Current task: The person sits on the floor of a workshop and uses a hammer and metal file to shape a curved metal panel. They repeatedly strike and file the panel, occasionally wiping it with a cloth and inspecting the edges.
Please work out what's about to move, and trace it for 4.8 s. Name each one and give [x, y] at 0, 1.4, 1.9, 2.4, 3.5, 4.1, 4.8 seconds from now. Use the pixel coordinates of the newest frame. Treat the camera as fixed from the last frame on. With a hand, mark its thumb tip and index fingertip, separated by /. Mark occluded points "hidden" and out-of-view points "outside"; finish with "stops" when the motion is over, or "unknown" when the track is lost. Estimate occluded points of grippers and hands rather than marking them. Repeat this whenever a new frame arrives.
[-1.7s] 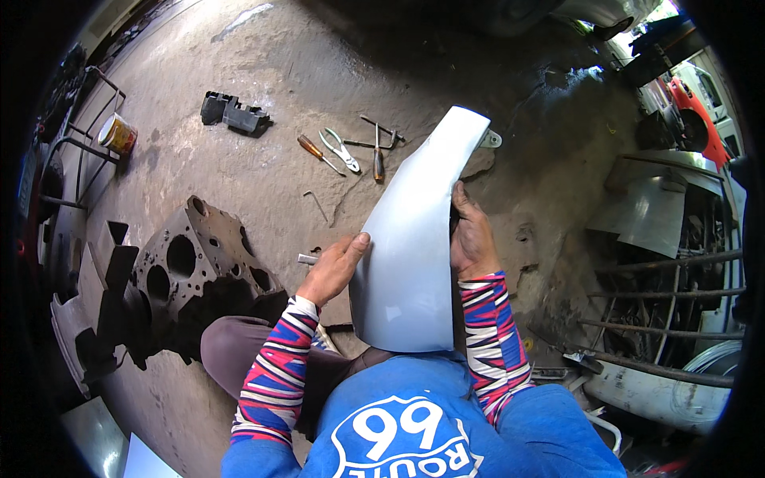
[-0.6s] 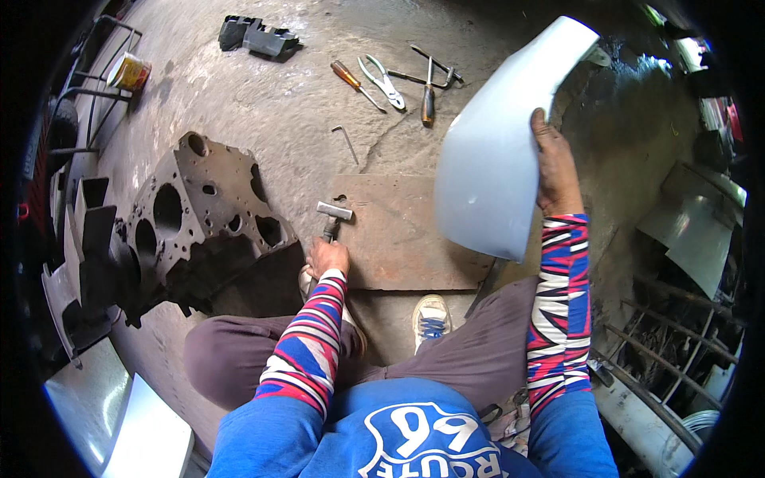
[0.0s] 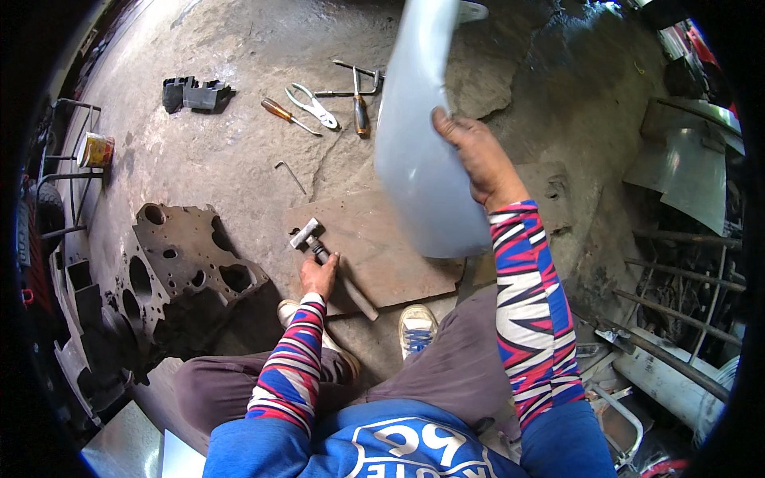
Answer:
curved silver metal panel: [421, 143] [459, 179] [457, 184] [419, 239] [402, 227] [401, 235] [408, 233]
left hand: [333, 255]/[323, 261] [369, 188]/[388, 212] [397, 221]/[383, 178] [357, 205]/[354, 206] [342, 275]/[332, 275] [335, 261]/[329, 275] [330, 232]/[324, 233]
right hand: [432, 109]/[423, 128] [508, 126]/[511, 126] [500, 124]/[506, 129] [423, 183]/[447, 140] [428, 197]/[442, 202] [429, 225]/[444, 225] [445, 197]/[454, 196]

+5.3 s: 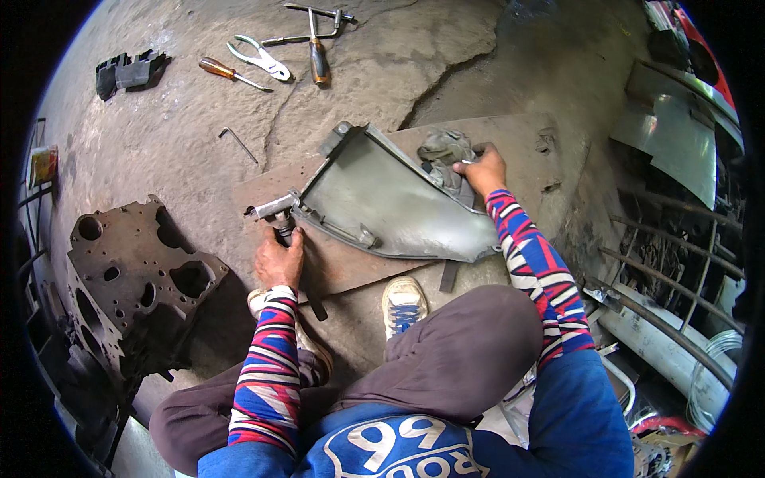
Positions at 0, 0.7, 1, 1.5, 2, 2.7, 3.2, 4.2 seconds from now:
curved silver metal panel: [382, 203] [382, 203] [382, 203] [382, 203] [382, 203] [379, 154] [413, 183] [444, 158]
hammer: [285, 232] [284, 229] [295, 289] stops
flat curved steel bar: [464, 206] [534, 169] [561, 130] hidden [100, 412] hidden hidden hidden
dirty grey rag: [445, 155] [547, 91] [527, 60] hidden hidden hidden hidden hidden
left hand: [298, 229]/[278, 234] [300, 234]/[276, 231] [311, 201]/[296, 192] [408, 194]/[386, 167] [121, 383]/[158, 336] [103, 316]/[125, 290] [133, 223]/[168, 230] [244, 140]/[250, 182]
right hand: [458, 165]/[479, 150] [558, 120]/[561, 113] [580, 123]/[583, 106] [626, 56]/[625, 32] [191, 335]/[182, 320] [294, 222]/[299, 195] [367, 217]/[357, 183] [435, 223]/[451, 223]

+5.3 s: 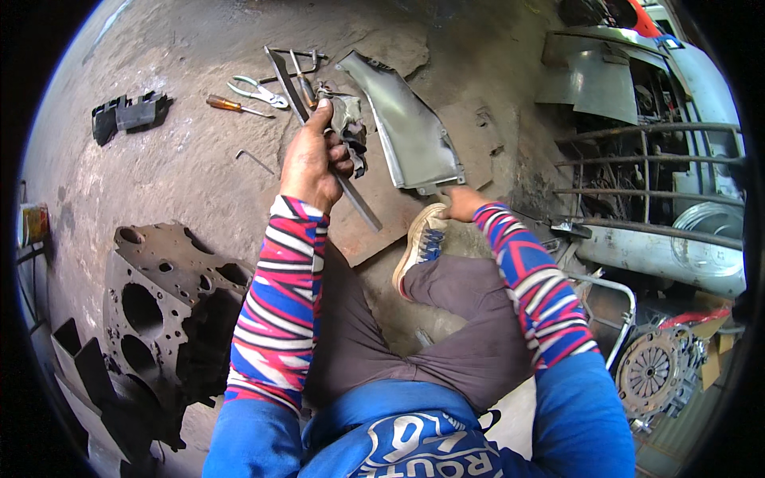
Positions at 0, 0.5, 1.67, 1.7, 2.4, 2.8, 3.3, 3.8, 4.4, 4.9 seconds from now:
curved silver metal panel: [409, 129] [417, 131] [387, 138] [387, 138] [413, 153] [412, 151] [402, 154] stops
flat curved steel bar: [317, 137] [287, 157] [331, 127] [331, 128] [303, 147] [331, 136] [330, 150] [311, 175] [349, 205] [462, 118]
dirty grey rag: [348, 129] [318, 143] [357, 141] [359, 141] [329, 134] [359, 130] [353, 142] [324, 194] [354, 226] [354, 226]
left hand: [325, 101]/[327, 122] [296, 109]/[306, 130] [348, 100]/[346, 122] [350, 99]/[347, 122] [310, 103]/[312, 128] [349, 104]/[348, 127] [343, 118]/[336, 138] [329, 162]/[330, 176] [357, 200]/[359, 193] [449, 128]/[436, 141]
right hand: [439, 217]/[444, 192] [403, 200]/[407, 192] [397, 218]/[406, 206] [395, 221]/[406, 209] [366, 204]/[379, 203] [418, 215]/[424, 193] [574, 264]/[578, 251] [516, 268]/[523, 263] [453, 238]/[458, 237] [503, 141]/[502, 113]

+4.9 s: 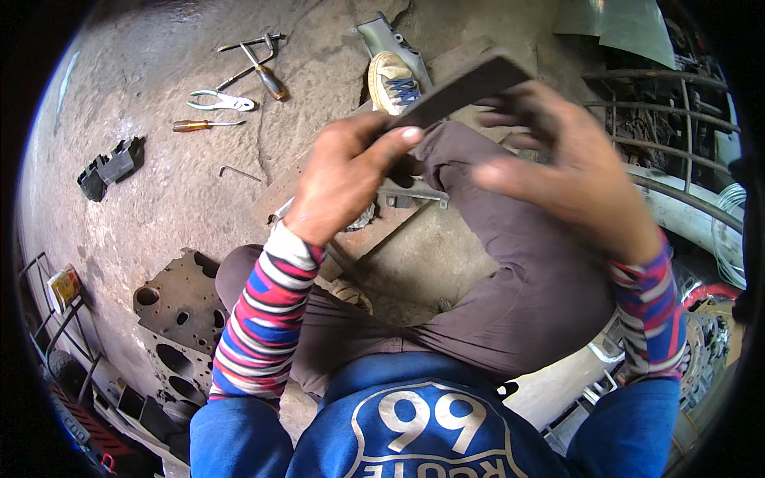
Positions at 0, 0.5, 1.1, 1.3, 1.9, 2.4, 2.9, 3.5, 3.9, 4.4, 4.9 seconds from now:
hammer: [285, 213] [285, 213] [296, 212] [297, 212] [323, 164] [471, 189] [725, 294] [380, 152] [424, 213] [392, 232] hidden
flat curved steel bar: [436, 108] [489, 123] [423, 171] [423, 166] [417, 157] [413, 161] [415, 154] [420, 153] [405, 167] [395, 166] [394, 155]
dirty grey rag: [362, 217] [346, 193] [348, 241] stops
left hand: [415, 132]/[406, 143] [357, 207]/[349, 188] [314, 214]/[288, 223] [312, 213]/[294, 223] [328, 171]/[312, 119] [382, 187]/[384, 151] [468, 88]/[400, 49] [324, 162]/[304, 132] [351, 211]/[344, 179] [334, 233]/[327, 215] [283, 261]/[252, 175]
right hand: [484, 171]/[491, 98] [483, 122]/[484, 118] [426, 164]/[428, 158] [426, 158]/[425, 153] [399, 132]/[399, 142] [389, 142]/[387, 160] [394, 138]/[389, 163] [399, 135]/[397, 159] [384, 144]/[386, 163] [367, 151]/[374, 151] [370, 145]/[374, 163]

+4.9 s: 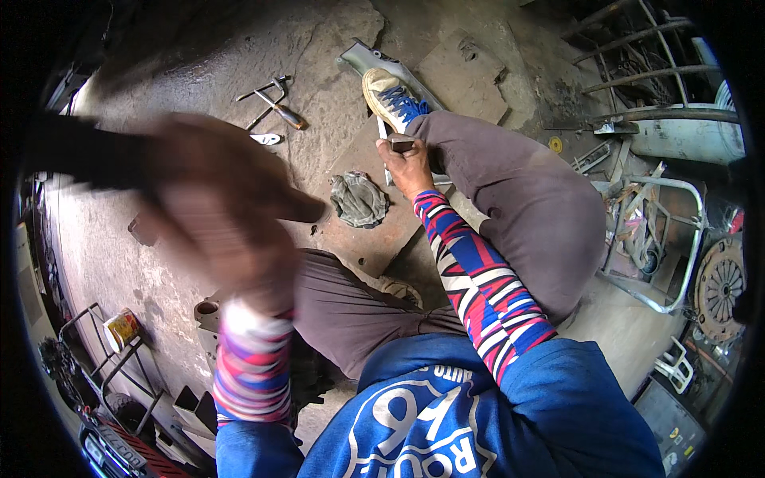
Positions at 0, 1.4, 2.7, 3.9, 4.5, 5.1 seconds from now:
hammer: [102, 155] [209, 43] [180, 35] [377, 207] [338, 193] [200, 104]
flat curved steel bar: [400, 146] [409, 145] [418, 152] [396, 167] stops
left hand: [291, 153]/[276, 125] [231, 73]/[269, 82] [190, 49]/[252, 67] [363, 238]/[357, 225] [339, 226]/[324, 229] [253, 182]/[262, 147]
right hand: [378, 142]/[386, 157] [387, 142]/[396, 155] [394, 144]/[402, 161] [375, 164]/[385, 169] [382, 154]/[390, 168] [376, 154]/[383, 167]

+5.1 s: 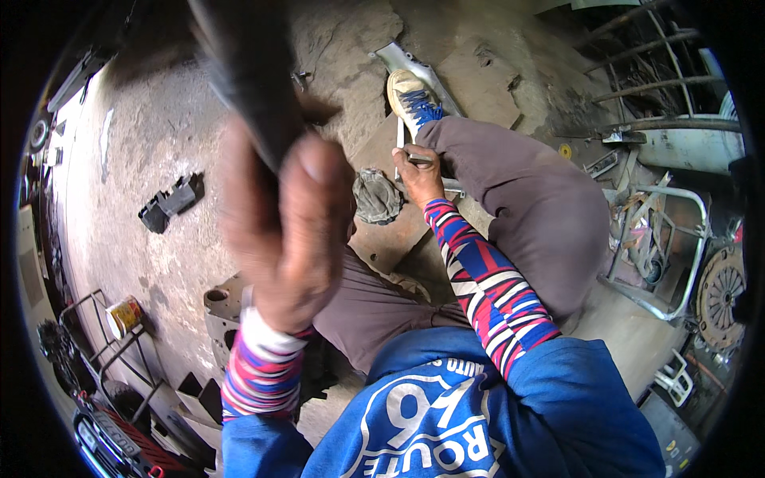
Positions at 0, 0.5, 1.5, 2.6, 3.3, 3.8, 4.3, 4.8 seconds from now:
hammer: [253, 78] [146, 46] [397, 76] [290, 73] [400, 193] [331, 217] [348, 212] [357, 234]
flat curved steel bar: [417, 160] [410, 159] [424, 159] [430, 156] [427, 166] [433, 140] [691, 268] [591, 242]
left hand: [301, 153]/[307, 126] [176, 133]/[235, 100] [379, 170]/[369, 174] [341, 165]/[360, 173] [392, 216]/[374, 217] [349, 235]/[348, 234] [385, 208]/[370, 196] [446, 252]/[451, 242]
right hand: [395, 151]/[401, 164] [391, 148]/[400, 162] [402, 149]/[409, 161] [411, 150]/[419, 165] [405, 153]/[413, 164] [408, 102]/[416, 130] unknown

